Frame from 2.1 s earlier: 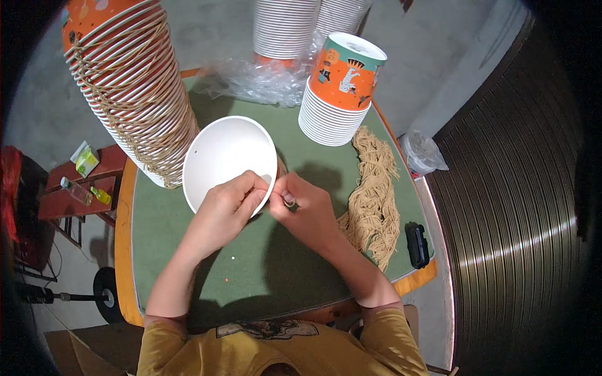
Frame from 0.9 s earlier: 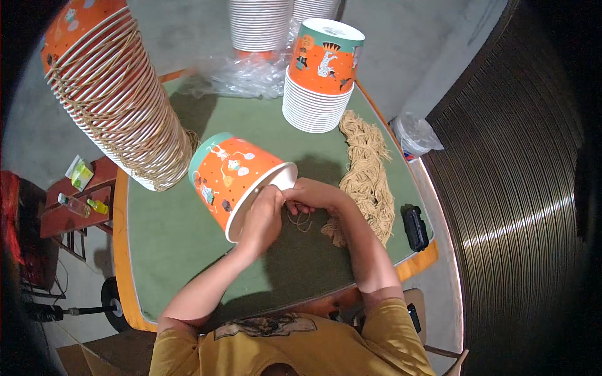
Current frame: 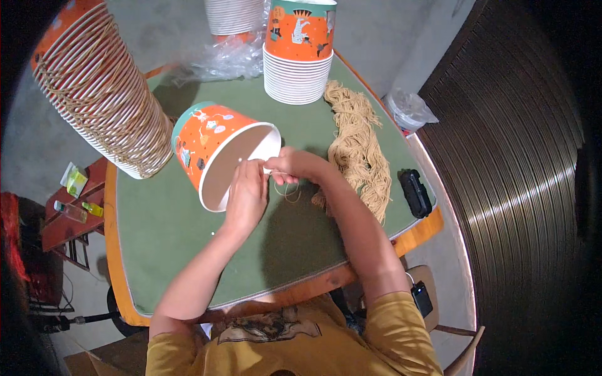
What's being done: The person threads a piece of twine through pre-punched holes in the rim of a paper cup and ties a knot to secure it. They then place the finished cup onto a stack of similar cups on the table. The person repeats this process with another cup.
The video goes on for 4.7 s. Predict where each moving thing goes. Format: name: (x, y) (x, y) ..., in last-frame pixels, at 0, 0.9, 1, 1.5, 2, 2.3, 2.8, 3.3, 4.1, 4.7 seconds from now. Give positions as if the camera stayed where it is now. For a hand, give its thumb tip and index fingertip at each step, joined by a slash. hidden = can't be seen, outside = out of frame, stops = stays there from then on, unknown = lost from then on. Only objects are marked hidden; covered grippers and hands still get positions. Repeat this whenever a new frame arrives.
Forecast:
orange and teal paper cup: (224, 154) (225, 149) (225, 149) (226, 147) (227, 148) (233, 143) stops
piece of tan twine: (288, 192) (285, 191) (286, 191) (286, 192) (287, 192) (289, 195) (289, 195) (289, 196) (266, 171) (269, 176)
left hand: (265, 175)/(260, 166) (245, 172)/(245, 165) (245, 172)/(245, 166) (256, 177)/(257, 168) (263, 172)/(259, 172) (261, 163)/(260, 167) (260, 171)/(256, 174) (267, 173)/(260, 176) (263, 170)/(261, 178) (261, 168)/(262, 177)
right hand: (264, 164)/(276, 179) (264, 168)/(278, 182) (264, 168)/(278, 182) (265, 167)/(275, 180) (273, 167)/(283, 176) (266, 165)/(271, 165) (265, 169)/(262, 172) (265, 157)/(262, 160) (272, 175)/(274, 167) (269, 179)/(271, 171)

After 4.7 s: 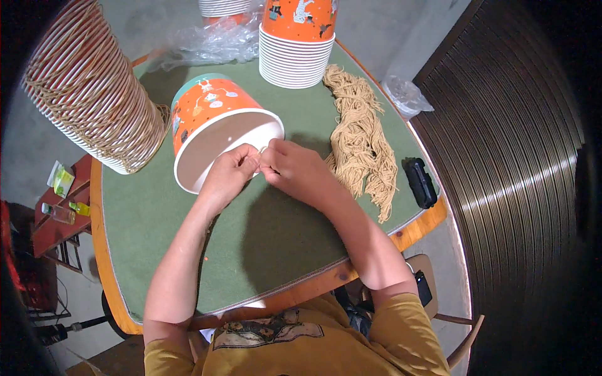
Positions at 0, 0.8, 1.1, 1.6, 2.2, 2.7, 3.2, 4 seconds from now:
left hand: (258, 158)/(259, 167) (255, 163)/(250, 163) (255, 163)/(247, 160) (258, 162)/(252, 161) (252, 158)/(251, 159) (252, 157)/(251, 157) (248, 151)/(244, 152) (241, 154)/(239, 151)

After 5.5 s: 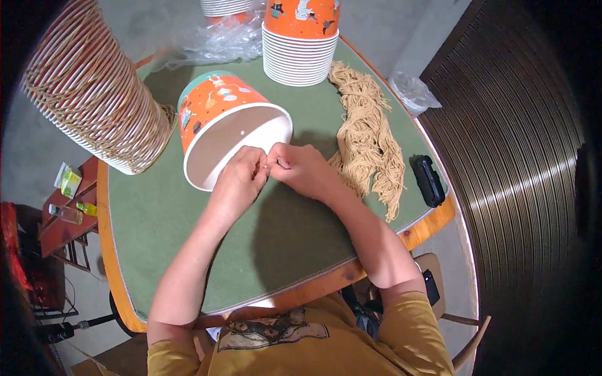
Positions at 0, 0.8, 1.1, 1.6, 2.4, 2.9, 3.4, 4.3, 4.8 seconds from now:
piece of tan twine: (274, 164) (303, 165) (329, 149) (322, 153) stops
left hand: (264, 169)/(258, 168) (260, 165)/(255, 168) (260, 164)/(256, 168) (257, 165)/(255, 168) (256, 166)/(256, 155) (256, 170)/(260, 159) (254, 167)/(251, 165) (252, 160)/(247, 160) (253, 175)/(247, 166)
right hand: (272, 165)/(275, 163) (319, 151)/(321, 147) (282, 168)/(283, 158) (268, 172)/(273, 166) (263, 166)/(271, 164) (265, 166)/(271, 167) (264, 167)/(271, 165) (263, 167)/(264, 166) (263, 166)/(264, 168)

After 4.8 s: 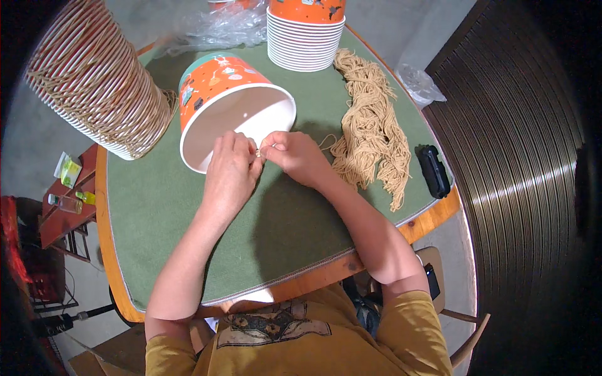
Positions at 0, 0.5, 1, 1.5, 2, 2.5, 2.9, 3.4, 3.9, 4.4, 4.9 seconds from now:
orange and teal paper cup: (234, 110) (234, 110) (228, 112) (225, 113) (228, 112) (228, 113) (230, 115) (192, 83) (205, 80) (208, 81) (211, 78)
piece of tan twine: (325, 140) (326, 139) (326, 140) (325, 140) (325, 139) (323, 143) (324, 143) (298, 157) stops
left hand: (255, 159)/(249, 151) (251, 157)/(247, 153) (249, 156)/(243, 154) (246, 155)/(242, 155) (248, 155)/(245, 154) (251, 152)/(244, 153) (250, 150)/(246, 151) (210, 108)/(204, 110) (217, 128)/(215, 117) (217, 134)/(215, 124) (216, 126)/(215, 119)
right hand: (265, 151)/(266, 152) (263, 151)/(266, 150) (272, 157)/(275, 152) (274, 162)/(275, 156) (273, 164)/(273, 158) (271, 168)/(274, 159) (270, 168)/(273, 161) (231, 115)/(233, 118) (249, 96)/(251, 96) (247, 105)/(246, 110) (247, 103)/(252, 99)

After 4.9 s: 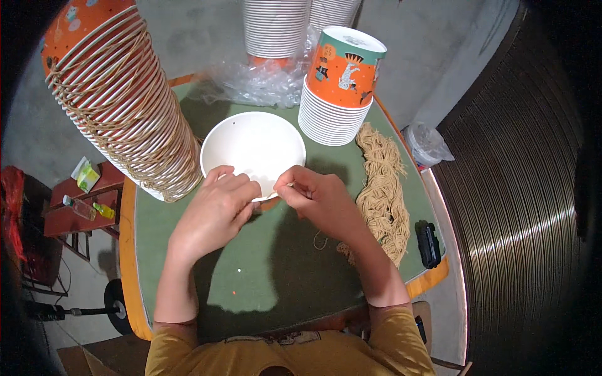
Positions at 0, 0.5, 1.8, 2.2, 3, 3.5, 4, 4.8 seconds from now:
piece of tan twine: (317, 239) (316, 245) (321, 219) (320, 217) (284, 200) (275, 194) (254, 188) (255, 191)
left hand: (255, 205)/(254, 198) (252, 196)/(255, 186) (253, 190)/(251, 184) (250, 191)/(247, 183) (237, 189)/(240, 175) (240, 198)/(231, 185) (242, 198)/(231, 187) (253, 196)/(245, 189)
right hand: (283, 189)/(286, 183) (277, 188)/(281, 183) (262, 191)/(264, 192) (260, 190)/(259, 197) (265, 189)/(269, 189) (264, 192)/(269, 182) (264, 190)/(263, 175) (263, 188)/(263, 179)

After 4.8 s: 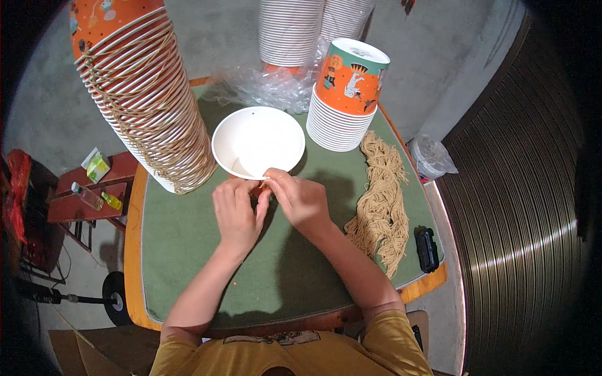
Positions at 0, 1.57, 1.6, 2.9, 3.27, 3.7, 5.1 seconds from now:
piece of tan twine: (262, 185) (287, 169) (285, 170) (289, 166) (300, 167) (306, 158) (291, 150)
left hand: (260, 191)/(253, 183) (262, 173)/(251, 156) (260, 174)/(248, 159) (239, 171)/(239, 159) (288, 193)/(294, 198) (282, 181)/(279, 193) (273, 186)/(271, 177)
right hand: (270, 183)/(270, 174) (321, 159)/(304, 161) (321, 160)/(304, 163) (327, 153)/(308, 156) (323, 154)/(305, 156) (326, 144)/(313, 148) (296, 177)/(301, 176)

